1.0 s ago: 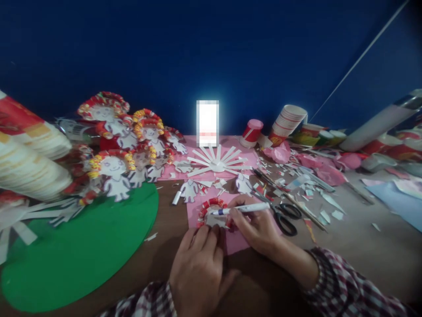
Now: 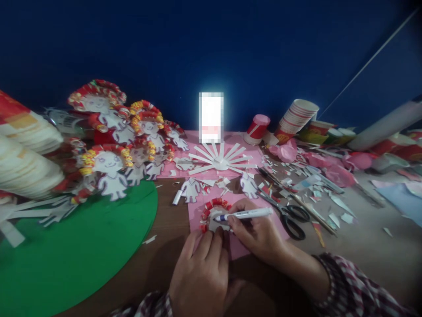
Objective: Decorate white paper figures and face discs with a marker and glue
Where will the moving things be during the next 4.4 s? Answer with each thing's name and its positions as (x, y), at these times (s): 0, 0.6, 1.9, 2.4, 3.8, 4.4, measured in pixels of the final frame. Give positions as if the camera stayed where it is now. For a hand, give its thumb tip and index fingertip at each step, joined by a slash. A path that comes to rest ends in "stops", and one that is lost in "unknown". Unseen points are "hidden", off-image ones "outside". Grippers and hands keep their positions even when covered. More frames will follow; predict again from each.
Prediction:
white marker pen with blue tip band: (245, 215) (243, 214) (242, 214) (241, 214) (242, 213) (255, 207)
right hand: (232, 218)/(231, 219) (230, 217)/(231, 218) (228, 218)/(229, 216) (228, 218)/(229, 218) (229, 216)/(229, 215) (239, 209)/(240, 213)

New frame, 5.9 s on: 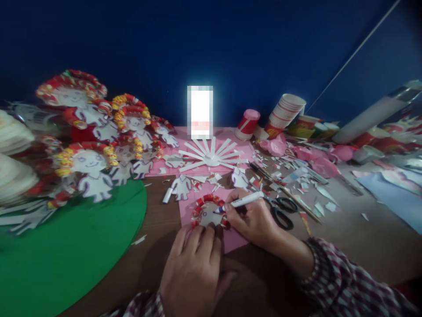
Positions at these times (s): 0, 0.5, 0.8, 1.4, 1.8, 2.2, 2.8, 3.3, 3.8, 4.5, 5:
white marker pen with blue tip band: (241, 202) (243, 201) (243, 200) (245, 200) (242, 202) (235, 207) (235, 207) (235, 208) (237, 205) (232, 206) (233, 207)
right hand: (227, 204)/(228, 208) (229, 204)/(230, 208) (228, 203)/(230, 207) (229, 203)/(231, 206) (228, 205)/(228, 206) (223, 210)/(221, 209) (222, 212)/(220, 210) (221, 212)/(220, 210) (223, 209)/(223, 209) (220, 209)/(219, 209) (220, 211)/(219, 209)

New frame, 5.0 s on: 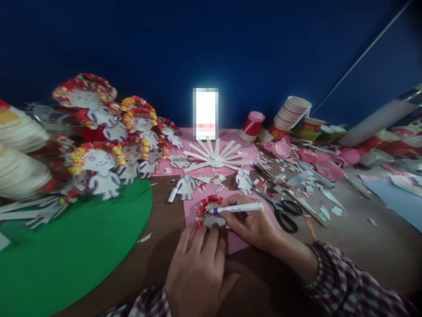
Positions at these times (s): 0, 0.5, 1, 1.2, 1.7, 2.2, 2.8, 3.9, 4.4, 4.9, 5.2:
white marker pen with blue tip band: (237, 208) (238, 207) (249, 200) (248, 201) (246, 201) (249, 200) (246, 201) (253, 196) (257, 210) (247, 214) (244, 210)
left hand: (239, 268)/(223, 238) (238, 267)/(223, 238) (238, 265)/(224, 237) (238, 266)/(224, 237) (236, 268)/(224, 238) (237, 266)/(224, 237) (237, 267)/(224, 237) (236, 267)/(223, 238) (236, 271)/(218, 249) (235, 270)/(220, 243) (233, 271)/(220, 243)
right hand: (225, 211)/(224, 210) (226, 210)/(226, 211) (234, 203)/(235, 207) (233, 205)/(234, 208) (232, 205)/(232, 207) (233, 204)/(235, 207) (232, 204)/(233, 208) (240, 197)/(240, 202) (237, 215)/(236, 212) (233, 217)/(233, 219) (232, 211)/(233, 218)

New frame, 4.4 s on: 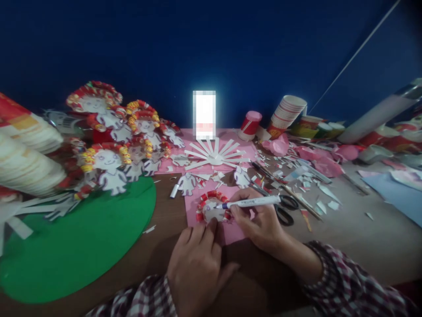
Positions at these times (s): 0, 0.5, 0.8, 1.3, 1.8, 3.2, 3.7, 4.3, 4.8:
white marker pen with blue tip band: (251, 203) (242, 207) (240, 202) (237, 196) (235, 198) stops
left hand: (233, 259)/(217, 240) (232, 259)/(218, 235) (230, 260)/(218, 235) (230, 258)/(218, 234) (230, 256)/(217, 231) (227, 256)/(217, 227) stops
right hand: (233, 207)/(232, 205) (229, 209)/(229, 211) (228, 204)/(230, 210) (228, 199)/(229, 200) (225, 202)/(226, 204) stops

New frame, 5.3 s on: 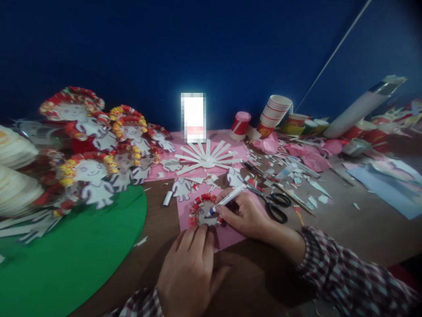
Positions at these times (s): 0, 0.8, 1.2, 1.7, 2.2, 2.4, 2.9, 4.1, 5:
white marker pen with blue tip band: (228, 199) (229, 198) (230, 198) (234, 193) (236, 195) (237, 198) (232, 201) stops
right hand: (218, 207)/(217, 207) (219, 207)/(219, 209) (221, 207)/(220, 207) (224, 203)/(223, 201) (225, 198)/(226, 200) (224, 202)/(223, 205) (222, 209)/(219, 206) (224, 204)/(224, 208) (222, 205)/(223, 210)

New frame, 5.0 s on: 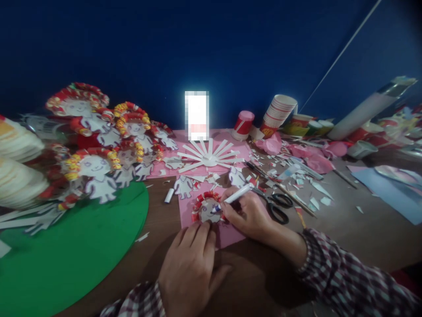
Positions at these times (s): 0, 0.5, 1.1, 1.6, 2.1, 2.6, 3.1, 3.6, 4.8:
right hand: (223, 203)/(224, 208) (221, 205)/(219, 207) (221, 205)/(219, 208) (221, 204)/(220, 208) (225, 199)/(224, 200) (219, 202)/(218, 204) (217, 204)/(216, 208) stops

